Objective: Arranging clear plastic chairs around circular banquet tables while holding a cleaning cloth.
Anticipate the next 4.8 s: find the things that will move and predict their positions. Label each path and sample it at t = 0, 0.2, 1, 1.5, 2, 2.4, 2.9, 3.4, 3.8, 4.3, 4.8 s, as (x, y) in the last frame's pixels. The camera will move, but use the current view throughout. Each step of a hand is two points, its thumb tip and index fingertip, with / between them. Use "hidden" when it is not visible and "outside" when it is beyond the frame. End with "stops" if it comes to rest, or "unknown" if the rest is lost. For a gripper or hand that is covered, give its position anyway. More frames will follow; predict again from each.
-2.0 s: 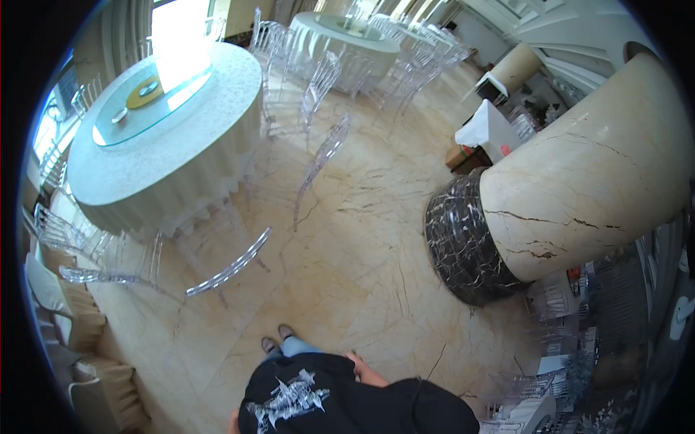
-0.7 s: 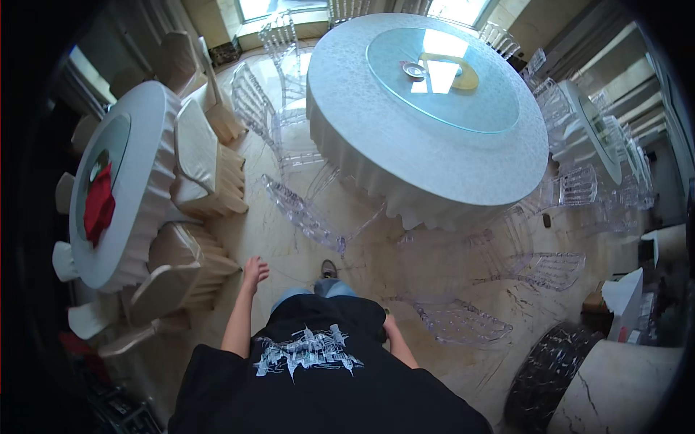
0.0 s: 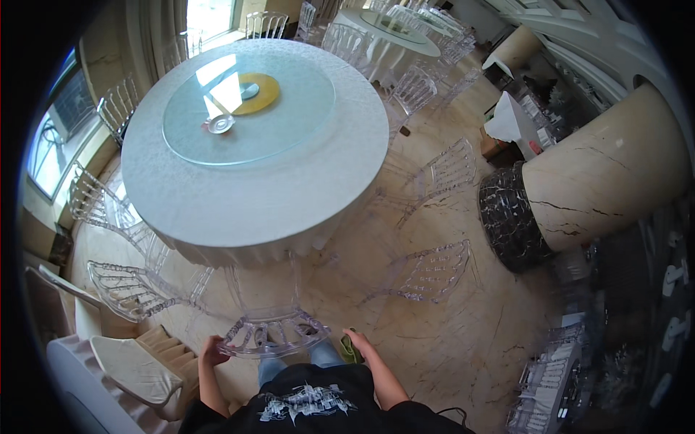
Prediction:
green cleaning cloth: (350, 349) (331, 347) (337, 365) (337, 375) (332, 364) (333, 363) (342, 371) (357, 383) (303, 377) (202, 306) (183, 259)
clear plastic chair: (271, 315) (268, 325) (280, 347) (282, 356) (279, 340) (280, 343) (287, 338) (332, 311) stops
left hand: (219, 338)/(227, 340) (231, 346)/(229, 349) (248, 379)/(246, 384) (254, 394)/(254, 398) (250, 379)/(246, 384) (253, 376)/(251, 383) (231, 372)/(235, 374) (134, 332)/(139, 329) (115, 294)/(123, 294) (120, 312)/(123, 310) (114, 330)/(119, 324)
right hand: (343, 328)/(342, 337) (318, 312)/(314, 323) (329, 356)/(330, 360) (331, 367)/(333, 372) (328, 354)/(330, 359) (329, 353)/(327, 358) (348, 357)/(339, 360) (350, 362)/(360, 365) (294, 358)/(309, 361) (194, 290)/(196, 288) (220, 224)/(227, 220)

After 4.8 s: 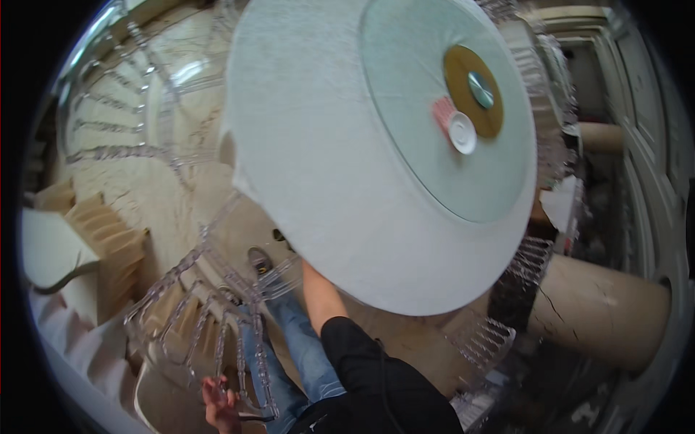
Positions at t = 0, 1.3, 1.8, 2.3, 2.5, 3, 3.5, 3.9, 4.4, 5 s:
green cleaning cloth: (280, 235) (286, 248) (270, 255) (279, 265) (292, 254) (326, 329) (329, 321) (340, 302) (312, 315) (225, 149)
clear plastic chair: (223, 298) (193, 322) (184, 332) (188, 317) (189, 307) (192, 312) (193, 315) (190, 313) (188, 299) (188, 299)
clear plastic chair: (147, 109) (147, 109) (147, 109) (147, 109) (147, 109) (147, 109) (147, 109) (147, 109) (147, 109) (158, 89)
left hand: (215, 406)/(209, 381) (182, 423)/(166, 394) (175, 427)/(157, 397) (173, 415)/(157, 390) (169, 407)/(149, 382) (154, 384)/(133, 378) (153, 382)/(142, 378) (149, 382)/(142, 384) (79, 206)/(66, 196) (95, 69)/(91, 69)
right hand: (363, 229)/(371, 225) (284, 231)/(288, 224) (270, 240)/(273, 239) (274, 247)/(282, 223) (293, 234)/(305, 215) (315, 311)/(319, 308) (313, 303)/(317, 293) (337, 275)/(359, 237) (307, 286)/(303, 274) (234, 124)/(252, 122)

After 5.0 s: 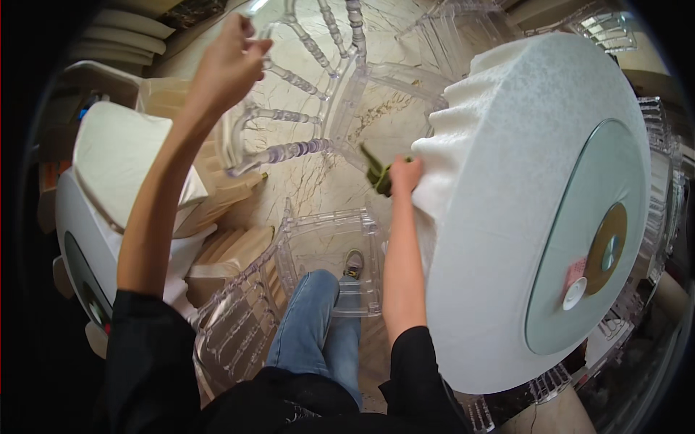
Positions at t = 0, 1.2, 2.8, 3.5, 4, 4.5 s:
green cleaning cloth: (379, 176) (359, 174) (395, 369) (368, 396) (349, 419) (338, 432)
clear plastic chair: (342, 98) (267, 101) (265, 128) stops
left hand: (262, 39)/(253, 32) (148, 85)/(151, 58) (220, 346)/(190, 333) (213, 316)/(198, 308) (220, 318)/(210, 306) (353, 424)/(360, 416)
right hand: (399, 158)/(416, 162) (369, 152)/(387, 161) (390, 357)/(392, 356) (376, 391)/(377, 387) (358, 416)/(359, 413) (348, 431)/(343, 431)

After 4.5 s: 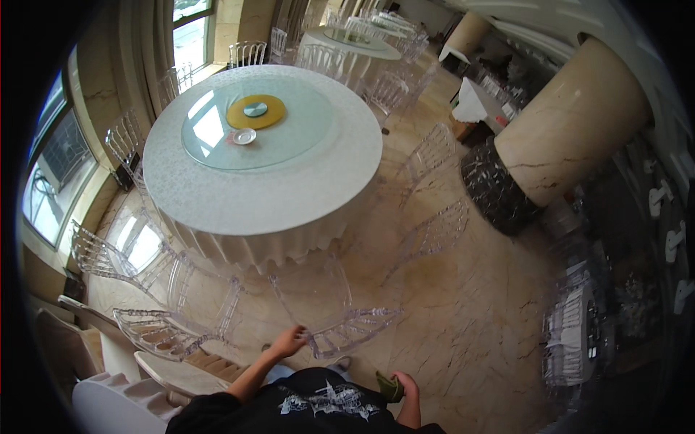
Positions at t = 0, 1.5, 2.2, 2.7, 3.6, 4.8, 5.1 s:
green cleaning cloth: (389, 386) (493, 317) (493, 235) (474, 195) (429, 379) outside outside
left hand: (307, 340)/(305, 330) (408, 236)/(402, 234) (461, 214)/(456, 208) (459, 335)/(455, 339) (451, 395)/(443, 396) outside outside
right hand: (391, 374)/(390, 380) (494, 310)/(491, 313) (485, 218)/(485, 223) (471, 175)/(474, 180) (410, 394)/(416, 390) outside outside

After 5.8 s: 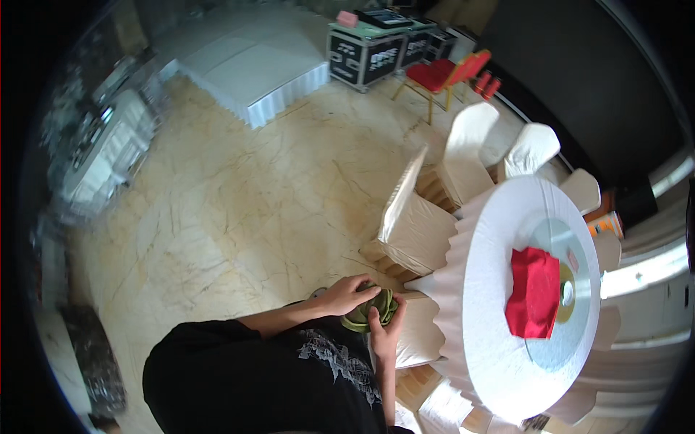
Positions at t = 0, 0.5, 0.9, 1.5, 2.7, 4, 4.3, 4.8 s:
green cleaning cloth: (371, 309) (323, 300) (307, 254) (275, 219) (242, 254) outside outside outside
left hand: (376, 292)/(376, 290) (314, 270)/(316, 270) (298, 231)/(314, 243) (271, 212)/(292, 212) (228, 303)/(231, 307) outside outside outside
right hand: (372, 312)/(394, 295) (318, 306)/(322, 276) (295, 248)/(310, 235) (255, 214)/(258, 201) (231, 256)/(234, 254) outside outside outside

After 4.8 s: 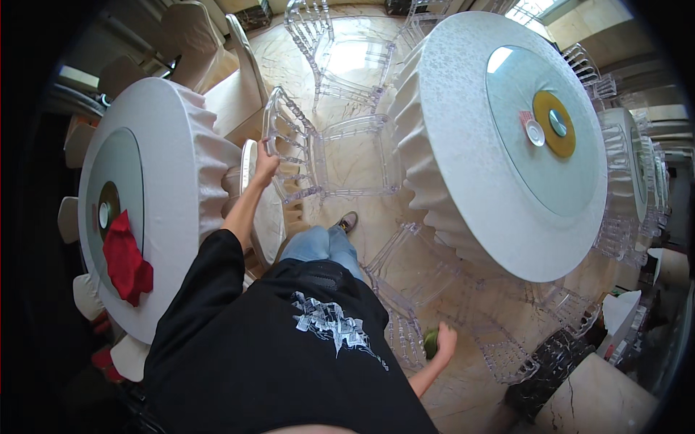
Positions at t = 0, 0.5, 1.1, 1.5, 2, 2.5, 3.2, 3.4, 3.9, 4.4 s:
green cleaning cloth: (431, 343) (361, 186) (315, 156) hidden hidden hidden (397, 178) (400, 189) (345, 183) (299, 179)
clear plastic chair: (317, 152) (349, 147) (357, 123) (336, 128) (337, 126) (352, 134) (388, 151) (395, 154) (362, 153) (348, 155)
clear plastic chair: (335, 52) (335, 52) (335, 52) (335, 52) (335, 52) (335, 52) (335, 52) (343, 41) (337, 51) (369, 45)
left hand: (276, 160)/(268, 139) (324, 150)/(312, 130) (326, 122)/(325, 100) (294, 123)/(295, 103) (293, 116)/(299, 96) (318, 132)/(319, 109) (388, 69)/(388, 60) (323, 14)/outside (309, 12)/(315, 13) (373, 1)/outside
right hand: (440, 322)/(441, 328) (345, 173)/(360, 166) (316, 144)/(325, 137) (286, 144)/(296, 136) (285, 138)/(295, 130) (312, 155)/(320, 144) (395, 169)/(404, 167) (403, 176)/(412, 179) (335, 179)/(345, 182) (306, 169)/(320, 178)

